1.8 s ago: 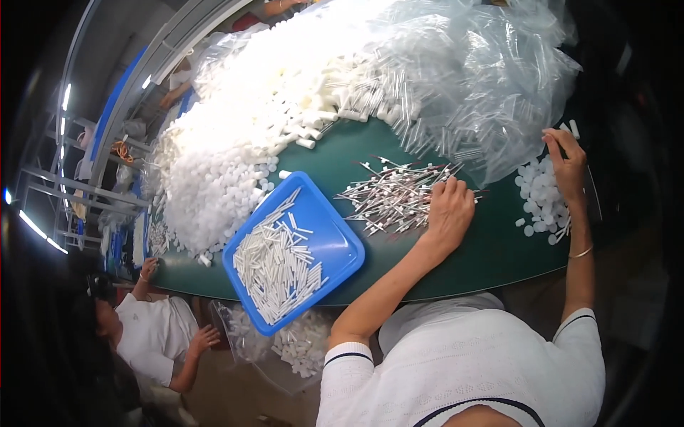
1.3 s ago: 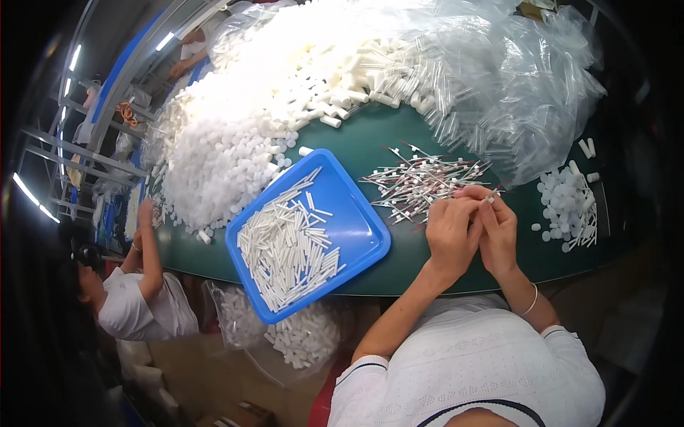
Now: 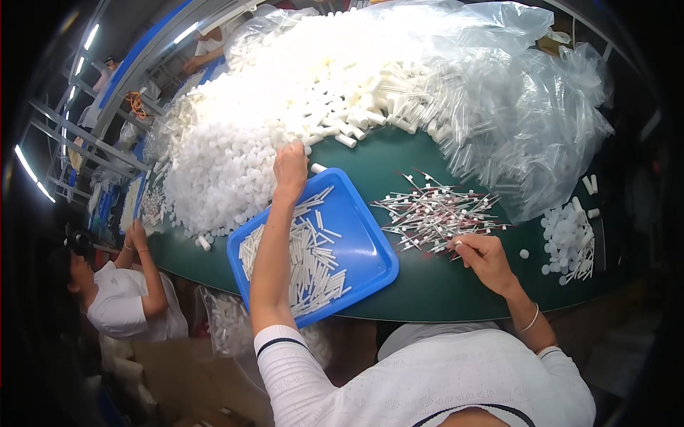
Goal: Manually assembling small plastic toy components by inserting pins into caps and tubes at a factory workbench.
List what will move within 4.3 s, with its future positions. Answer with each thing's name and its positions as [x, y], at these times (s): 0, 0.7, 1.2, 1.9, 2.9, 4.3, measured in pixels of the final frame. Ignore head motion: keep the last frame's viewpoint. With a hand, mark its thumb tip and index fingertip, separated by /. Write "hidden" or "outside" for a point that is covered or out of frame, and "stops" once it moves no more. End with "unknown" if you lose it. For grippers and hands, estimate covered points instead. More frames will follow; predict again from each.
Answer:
thin pin with red wire and white collar: [457, 243] [438, 265] [440, 268] [432, 268] [433, 280] [438, 243]
round translucent cap: hidden [403, 263] [407, 262] [422, 268] [436, 268] [448, 232]
left hand: [304, 156]/[300, 152] [393, 265]/[402, 247] [397, 263]/[407, 248] [417, 275]/[417, 256] [332, 234]/[333, 227] [311, 174]/[327, 161]
right hand: [457, 248]/[452, 243] [442, 267]/[447, 269] [445, 269]/[446, 271] [436, 276]/[436, 273] [440, 268]/[427, 258] [449, 238]/[443, 226]

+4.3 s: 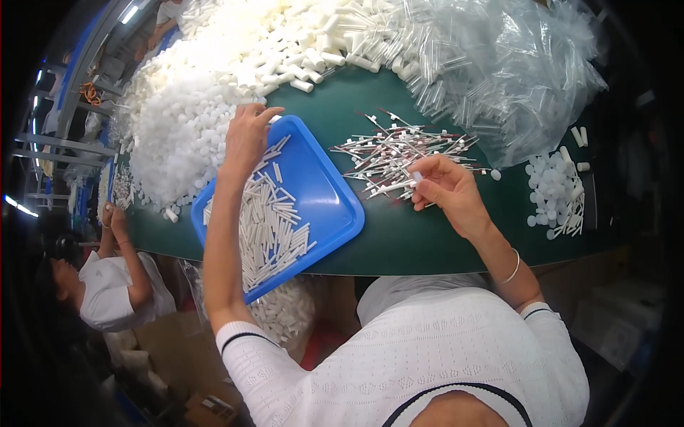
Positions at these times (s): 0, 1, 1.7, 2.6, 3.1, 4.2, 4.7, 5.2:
round translucent cap: [418, 177] [421, 188] hidden hidden [429, 227] [424, 236] hidden hidden
white cylinder: [274, 117] [398, 200] [441, 179] [432, 209] [419, 229] [414, 245] [422, 243] [326, 313]
clear plastic tube: hidden hidden hidden [412, 212] [416, 230] [413, 245] [421, 243] [325, 313]
left hand: [265, 125]/[280, 109] [382, 211]/[383, 195] [418, 110]/[412, 115] [422, 221]/[424, 201] [413, 217]/[422, 224] [429, 243]/[421, 235] [404, 224]/[434, 244] [324, 311]/[333, 298]
right hand: [419, 185]/[412, 171] [434, 184]/[415, 183] [446, 191]/[451, 174] [447, 215]/[439, 200] [435, 231]/[434, 225] [428, 243]/[415, 226] [423, 259]/[428, 221] [463, 199]/[458, 190]

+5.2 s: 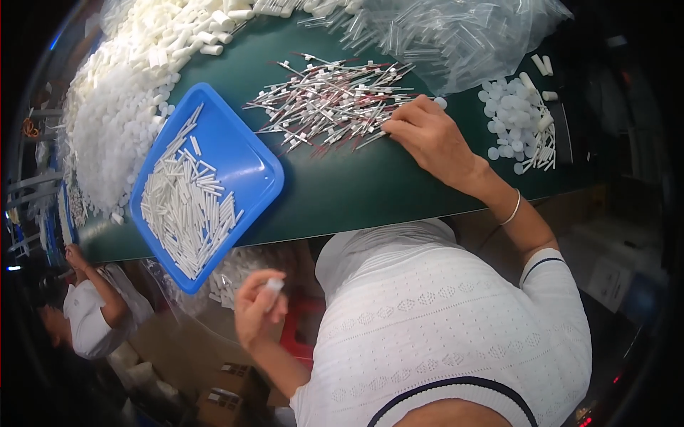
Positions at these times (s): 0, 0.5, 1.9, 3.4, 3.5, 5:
thin pin with red wire and white collar: [379, 135] [386, 166] [471, 127] [360, 172] [360, 174] [343, 154]
round translucent cap: [440, 102] [440, 102] [429, 116] [349, 172] [349, 173] [353, 141]
left hand: [270, 288]/[278, 272] [319, 226]/[335, 221] [419, 121]/[428, 107] [345, 181]/[344, 160] [347, 183]/[345, 162] [237, 151]/[230, 146]
right hand: [402, 136]/[392, 127] [400, 167]/[390, 161] [472, 133]/[452, 136] [362, 183]/[363, 177] [361, 183]/[362, 176] [357, 142]/[347, 133]

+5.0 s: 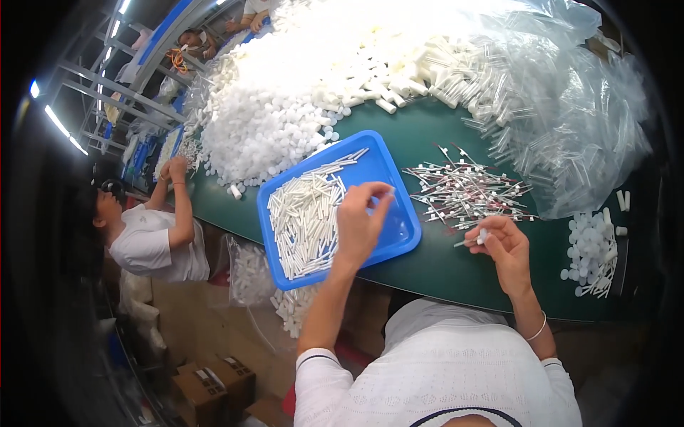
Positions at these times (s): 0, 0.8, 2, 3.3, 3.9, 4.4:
thin pin with red wire and white collar: [473, 241] [471, 246] [500, 241] hidden hidden hidden
round translucent cap: [483, 235] [478, 242] [518, 233] hidden hidden hidden
thin white sleeve: hidden [463, 245] [501, 237] hidden hidden hidden
white cylinder: hidden hidden [450, 169] [470, 235] [508, 230] [480, 245]
clear plastic tube: hidden hidden hidden hidden [469, 144] [463, 244]
left hand: [392, 201]/[389, 195] [452, 245]/[456, 238] [448, 178]/[444, 168] [459, 241]/[464, 223] [475, 154]/[476, 140] [467, 256]/[476, 235]
right hand: [483, 236]/[478, 226] [479, 242]/[474, 239] [520, 236]/[516, 224] [475, 237]/[483, 221] [506, 242]/[511, 224] [492, 254]/[490, 237]

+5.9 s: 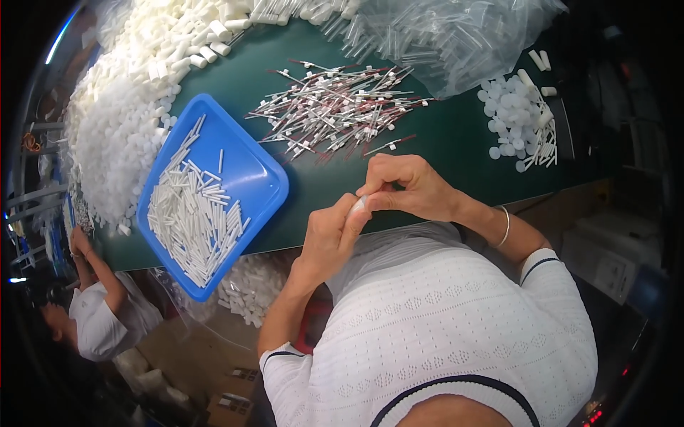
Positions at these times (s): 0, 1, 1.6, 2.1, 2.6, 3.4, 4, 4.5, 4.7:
white cylinder: [359, 205] [325, 243] hidden hidden hidden hidden hidden hidden hidden
clear plastic tube: [359, 205] [325, 243] hidden hidden hidden hidden hidden hidden hidden
thin pin with red wire and white collar: [391, 145] [391, 145] [369, 163] [390, 143] [338, 174] [346, 181] [336, 184] [342, 195] [344, 200]
round translucent cap: hidden hidden hidden [180, 89] [270, 158] [309, 180] [326, 185] [345, 194] [345, 182]
left hand: [366, 209]/[362, 212] [328, 245]/[327, 220] [224, 215]/[225, 208] [181, 91]/[177, 90] [260, 160]/[262, 135] [299, 188]/[302, 162] [324, 193]/[320, 171] [326, 198]/[318, 170] [221, 164]/[216, 160]
right hand: [367, 207]/[364, 198] [388, 202]/[375, 172] [382, 160]/[380, 153] [389, 148]/[386, 140] [352, 173]/[350, 176] [361, 184]/[363, 180] [344, 191]/[344, 185] [345, 189]/[334, 188] [348, 183]/[337, 180]

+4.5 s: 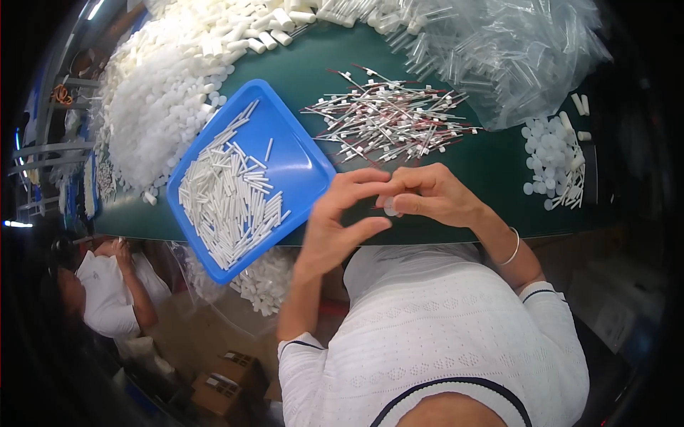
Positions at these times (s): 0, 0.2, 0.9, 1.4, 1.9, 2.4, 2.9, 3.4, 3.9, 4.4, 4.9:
thin pin with red wire and white collar: [391, 207] [393, 212] [405, 160] [381, 189] [390, 157] hidden hidden hidden hidden hidden hidden
round translucent cap: [392, 206] [395, 195] [418, 154] [384, 184] [404, 150] [389, 153] [372, 157] [385, 180] hidden hidden hidden
thin white sleeve: hidden hidden [363, 180] [373, 192] [380, 162] hidden hidden hidden hidden hidden hidden
white cylinder: hidden hidden hidden hidden hidden [294, 64] [345, 176] [362, 189] [393, 172] [435, 142] [414, 178]
clear plastic tube: hidden hidden hidden hidden hidden hidden hidden hidden hidden [324, 72] [402, 178]
left hand: [373, 207]/[370, 179] [269, 154]/[264, 149] [366, 191]/[366, 174] [367, 197]/[368, 189] [263, 43]/[257, 49] [294, 72]/[278, 74] [338, 191]/[332, 176] [356, 204]/[349, 177] [303, 49]/[297, 49] [323, 82]/[315, 72] [409, 186]/[405, 170]
right hand: [394, 202]/[382, 199] [398, 197]/[386, 192] [425, 158]/[406, 138] [390, 181]/[386, 181] [411, 159]/[401, 140] [427, 113]/[413, 101] [378, 153]/[361, 150] [388, 188]/[380, 171] [401, 186]/[400, 164] [445, 152]/[437, 132] [433, 176]/[420, 163]

